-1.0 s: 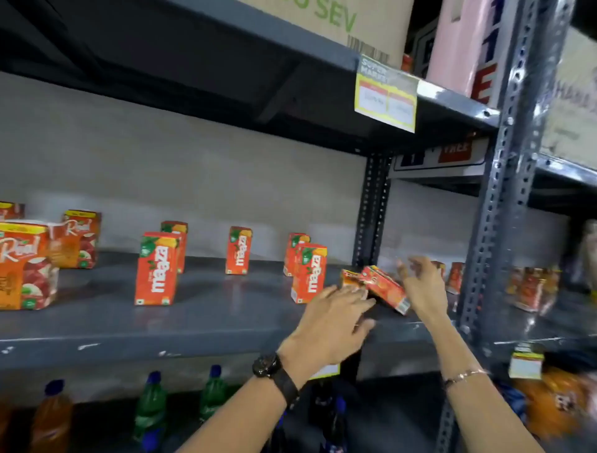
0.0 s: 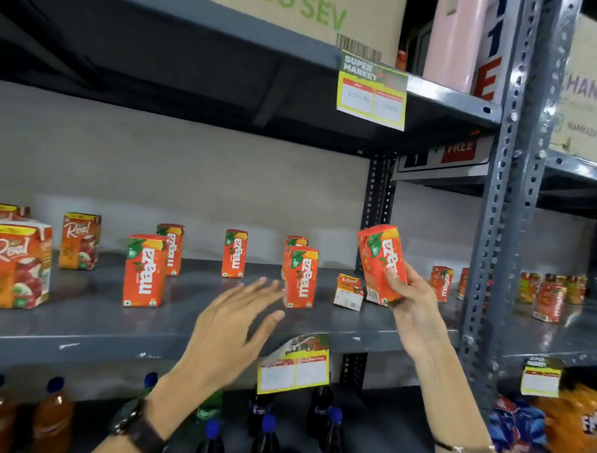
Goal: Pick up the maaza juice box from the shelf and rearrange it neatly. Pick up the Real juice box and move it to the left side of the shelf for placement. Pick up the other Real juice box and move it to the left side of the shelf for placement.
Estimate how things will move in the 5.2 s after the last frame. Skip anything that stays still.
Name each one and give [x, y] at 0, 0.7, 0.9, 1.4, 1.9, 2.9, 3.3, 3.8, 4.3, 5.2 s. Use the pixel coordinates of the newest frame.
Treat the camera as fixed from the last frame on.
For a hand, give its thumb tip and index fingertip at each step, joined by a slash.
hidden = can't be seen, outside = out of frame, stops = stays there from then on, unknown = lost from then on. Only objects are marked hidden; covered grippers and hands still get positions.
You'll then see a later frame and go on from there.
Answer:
red maaza juice box: [383, 264] [224, 270] stops
orange Real juice box: hidden [375, 290] [375, 290] [375, 290] [378, 289] [204, 177] outside outside stops
left hand: [280, 313]/[285, 289] [197, 343]/[200, 324] [196, 343]/[198, 325] [363, 354]/[368, 326] [354, 354]/[357, 327] [94, 323]/[108, 290] outside outside outside [329, 357]/[333, 338]
right hand: [383, 270]/[378, 254] [220, 282]/[233, 261] [220, 285]/[236, 264] [387, 263]/[400, 246] [375, 290]/[380, 273] [184, 217]/[236, 134] outside outside outside [350, 288]/[362, 272]

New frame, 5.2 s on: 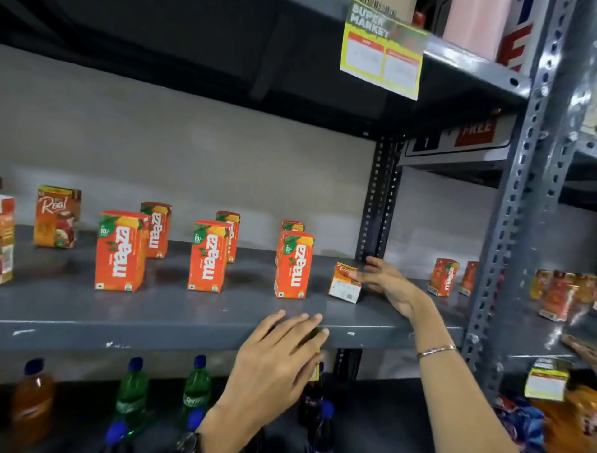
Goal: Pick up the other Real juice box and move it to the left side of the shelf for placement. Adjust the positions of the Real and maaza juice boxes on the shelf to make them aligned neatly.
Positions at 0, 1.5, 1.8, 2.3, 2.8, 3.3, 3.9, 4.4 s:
orange Real juice box: [346, 282] outside outside outside outside outside outside outside
left hand: [320, 353]/[326, 332] outside outside outside outside outside outside [180, 243]/[180, 219]
right hand: [347, 278]/[361, 261] outside outside outside outside outside outside [222, 269]/[231, 250]

